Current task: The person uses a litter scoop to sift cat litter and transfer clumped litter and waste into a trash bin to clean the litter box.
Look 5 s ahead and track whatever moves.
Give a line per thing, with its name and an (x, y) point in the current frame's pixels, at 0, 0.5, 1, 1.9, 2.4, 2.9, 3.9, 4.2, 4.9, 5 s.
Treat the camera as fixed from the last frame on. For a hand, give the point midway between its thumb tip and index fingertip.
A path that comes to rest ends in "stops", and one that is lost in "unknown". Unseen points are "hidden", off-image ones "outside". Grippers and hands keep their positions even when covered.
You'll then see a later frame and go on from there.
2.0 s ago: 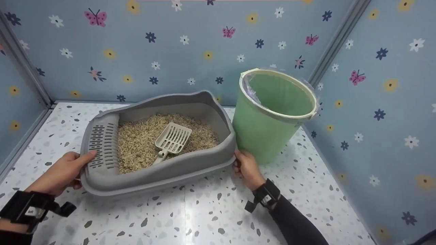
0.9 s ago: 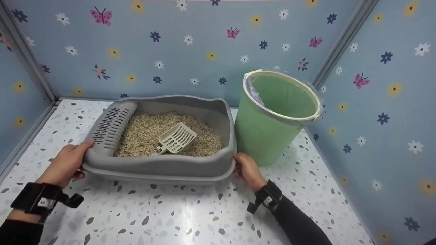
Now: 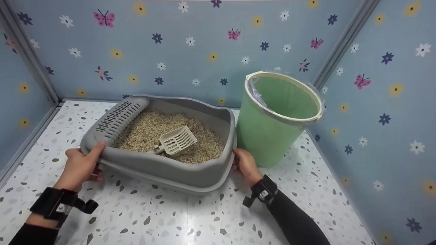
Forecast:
gray plastic litter box: (162, 142) (164, 144) (163, 145) (166, 146) (171, 148) (172, 149) (177, 151) (179, 153) stops
left hand: (91, 144) (91, 137) (111, 143) (122, 140) (119, 131) (120, 132) (126, 134) (129, 134) stops
right hand: (229, 150) (225, 156) (230, 146) (230, 147) (230, 157) (227, 153) (223, 154) (226, 160) (220, 137) (203, 130)

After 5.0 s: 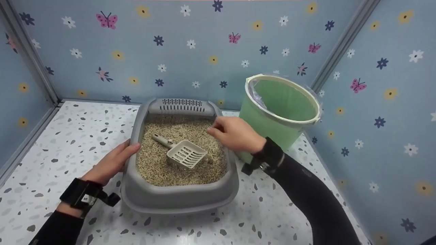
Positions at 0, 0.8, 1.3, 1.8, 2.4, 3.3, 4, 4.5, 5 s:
beige slotted litter scoop: (183, 152) (181, 154) (186, 158) (189, 146) (176, 125) (172, 128) (185, 121) (194, 123) (192, 129)
right hand: (205, 131) (167, 147) (180, 148) (185, 130) (186, 121) (184, 125) (195, 128) (205, 125) (206, 125)

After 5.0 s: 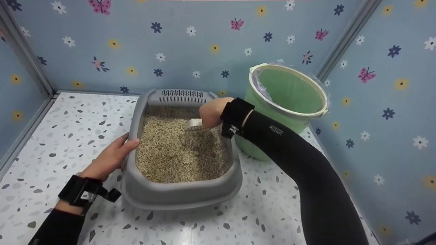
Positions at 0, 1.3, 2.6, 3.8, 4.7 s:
beige slotted litter scoop: (195, 125) (200, 123) hidden (217, 144) (211, 145)
right hand: (208, 117) (208, 117) (198, 109) (217, 121) (216, 125)

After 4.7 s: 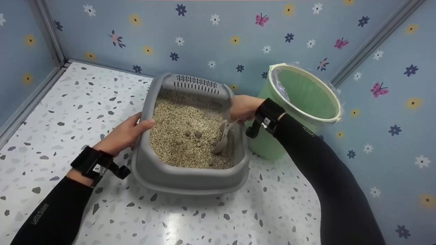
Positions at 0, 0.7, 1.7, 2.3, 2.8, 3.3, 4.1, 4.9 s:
beige slotted litter scoop: (222, 136) (218, 138) (193, 139) (179, 140) (174, 140) (172, 141) (169, 140) (171, 127)
right hand: (230, 117) (226, 121) (202, 131) (188, 136) (183, 135) (186, 139) (183, 137) (186, 125)

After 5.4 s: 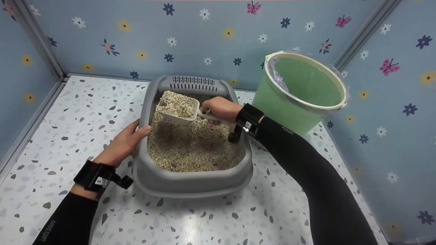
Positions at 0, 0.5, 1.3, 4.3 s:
beige slotted litter scoop: (181, 109) (191, 96) (198, 93) hidden
right hand: (198, 110) (208, 99) (215, 96) unknown

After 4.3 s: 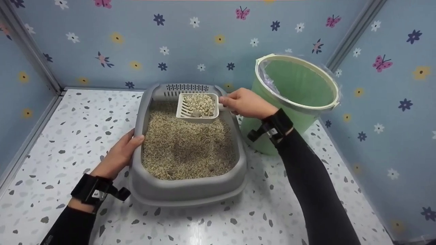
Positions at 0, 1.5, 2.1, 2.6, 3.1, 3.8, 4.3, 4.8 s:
beige slotted litter scoop: hidden (184, 112) (196, 116) (199, 114) (212, 98) (286, 60) (299, 67) (295, 69)

